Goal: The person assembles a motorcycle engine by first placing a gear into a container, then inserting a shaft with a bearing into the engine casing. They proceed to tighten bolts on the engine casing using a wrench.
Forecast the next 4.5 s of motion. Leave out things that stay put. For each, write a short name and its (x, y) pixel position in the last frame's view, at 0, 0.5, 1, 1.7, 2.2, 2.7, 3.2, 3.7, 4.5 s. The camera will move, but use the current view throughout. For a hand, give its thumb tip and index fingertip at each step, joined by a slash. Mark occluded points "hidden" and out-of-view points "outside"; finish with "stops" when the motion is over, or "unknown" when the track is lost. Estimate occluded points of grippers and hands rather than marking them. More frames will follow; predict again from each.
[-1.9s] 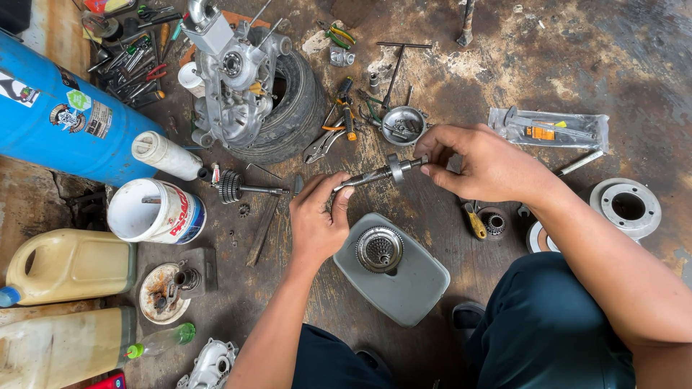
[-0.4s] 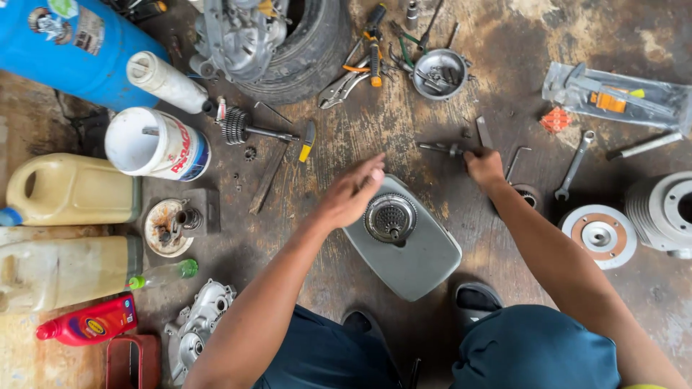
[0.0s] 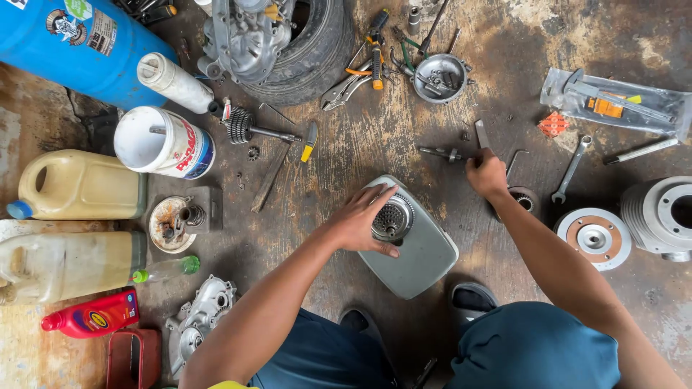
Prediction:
gear cluster on a shaft: (391, 218) (395, 217) (360, 178) (326, 153) (283, 136) (317, 116) (333, 102) (328, 102) (320, 87)
left hand: (404, 258)/(395, 185) (399, 230)/(390, 187) (371, 182)/(343, 149) (340, 173)/(302, 118) (320, 146)/(257, 107) (297, 104)/(296, 103) (318, 84)/(316, 115) (316, 105)/(323, 122) (302, 77)/(314, 89)
right hand: (470, 162)/(474, 159) (441, 167)/(437, 167) (415, 187)/(417, 190) (358, 153)/(354, 168) (296, 143)/(323, 162) (340, 110)/(360, 129) (339, 91)/(357, 98) (329, 89)/(349, 89) (337, 78)/(361, 92)

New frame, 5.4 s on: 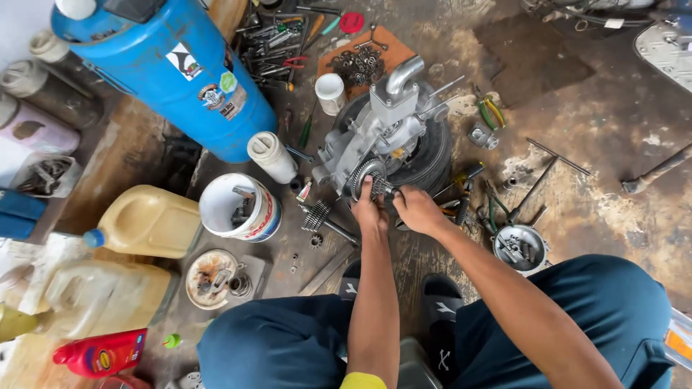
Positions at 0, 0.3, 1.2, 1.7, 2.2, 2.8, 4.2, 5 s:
left hand: (365, 175)/(356, 183) (368, 177)/(365, 186) (362, 174)/(374, 183) (360, 169)/(365, 179) stops
right hand: (397, 192)/(399, 200) (394, 194)/(395, 197) (389, 198)/(390, 195) (386, 193)/(387, 193) (386, 189)/(386, 193) (383, 186)/(382, 190) (383, 188)/(386, 187) (384, 185)/(387, 183)

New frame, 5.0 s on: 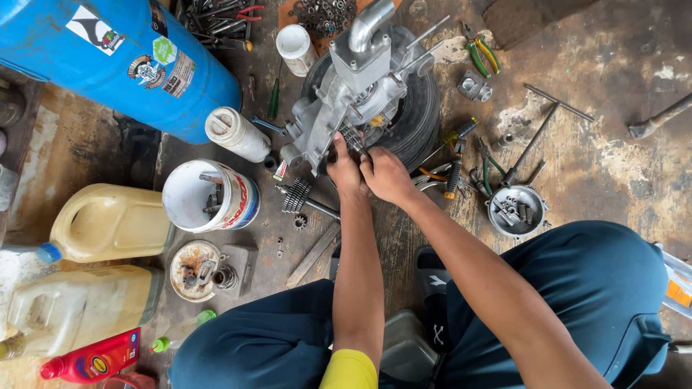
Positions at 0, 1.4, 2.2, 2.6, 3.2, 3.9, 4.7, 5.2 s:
left hand: (334, 136)/(342, 146) (338, 120)/(332, 133) (346, 119)/(345, 130) (344, 119)/(340, 127) (340, 132)/(342, 134) (340, 132)/(342, 134) (320, 102)/(319, 106) (322, 100)/(328, 110)
right hand: (363, 158)/(367, 154) (363, 148)/(366, 148) (373, 140)/(368, 150) (364, 142)/(367, 143) (363, 141)/(370, 146) (362, 138)/(368, 154) (359, 154)/(368, 161) (356, 158)/(369, 168)

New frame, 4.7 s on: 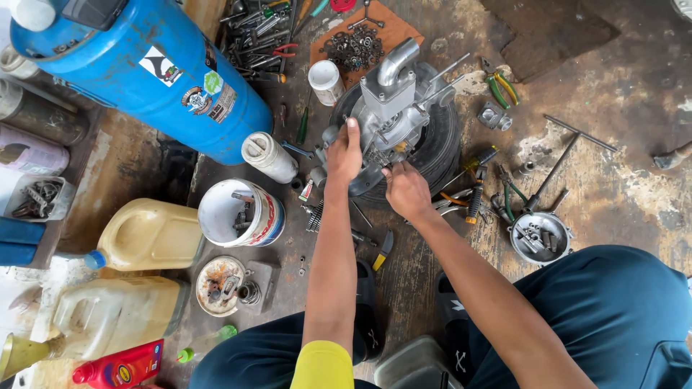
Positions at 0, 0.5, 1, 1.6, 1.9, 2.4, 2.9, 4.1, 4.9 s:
left hand: (353, 120)/(350, 124) (354, 119)/(359, 129) (354, 118)/(358, 130) (357, 123)/(363, 132) (366, 129)/(357, 130) (374, 131)/(357, 133) (383, 141)/(357, 129) (370, 158)/(359, 131) (368, 155)/(359, 128)
right hand: (386, 170)/(395, 176) (384, 172)/(396, 182) (394, 171)/(395, 180) (395, 178)/(402, 190) (389, 169)/(395, 176) (395, 160)/(385, 176) (395, 157)/(382, 173) (400, 157)/(392, 177) (401, 159)/(388, 177)

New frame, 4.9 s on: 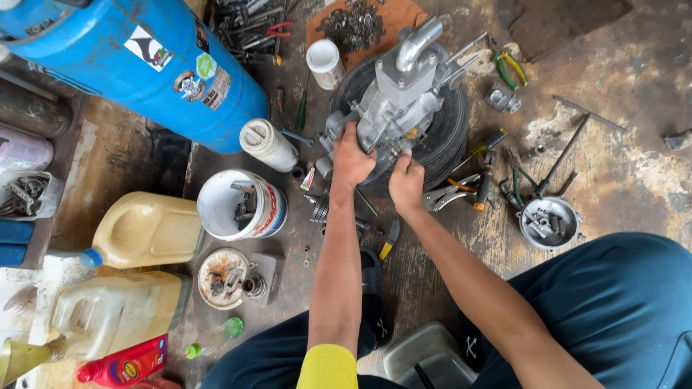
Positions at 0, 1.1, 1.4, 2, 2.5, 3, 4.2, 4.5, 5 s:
silver engine casing: (395, 106) (398, 105) (400, 104) (417, 95) (425, 90) (416, 76) (419, 101) stops
hammer with orange and black handle: (483, 186) (483, 186) (483, 186) (483, 186) (483, 186) (483, 186) (483, 186) (509, 164) (525, 161)
left hand: (370, 148)/(361, 120) (381, 143)/(365, 113) (385, 142)/(367, 114) (374, 105)/(386, 112) (398, 95)/(393, 113) (412, 98)/(406, 104) (442, 139)/(410, 128) (439, 142)/(406, 133) (437, 141)/(407, 135)
right hand: (406, 152)/(392, 171) (426, 220)/(424, 209) (417, 235)/(425, 219) (399, 103)/(421, 101) (399, 91)/(423, 95) (409, 77)/(421, 73) (535, 86)/(534, 89) (485, 176)/(520, 171) (511, 171)/(528, 172)

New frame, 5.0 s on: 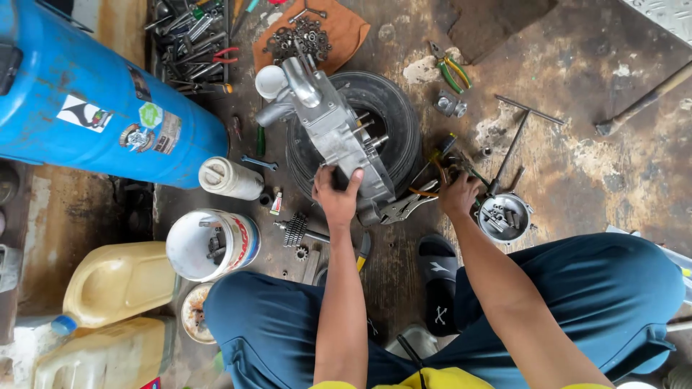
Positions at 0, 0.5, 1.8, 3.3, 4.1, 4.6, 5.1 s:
silver engine casing: (338, 138) (338, 138) (336, 142) (356, 142) (354, 146) (355, 145) (349, 148)
hammer with orange and black handle: (452, 173) (434, 144) (415, 150) (402, 135) (387, 133) (392, 131) (435, 182)
left hand: (364, 172)/(337, 168) (362, 173)/(336, 169) (363, 175)/(334, 169) (368, 178)/(334, 159) (344, 176)/(341, 172) stops
right hand: (445, 179)/(459, 179) (438, 152)/(430, 156) (421, 159)/(421, 151) (387, 137)/(388, 132) (384, 145)/(383, 145) (387, 140)/(389, 146) (425, 205)/(429, 197)

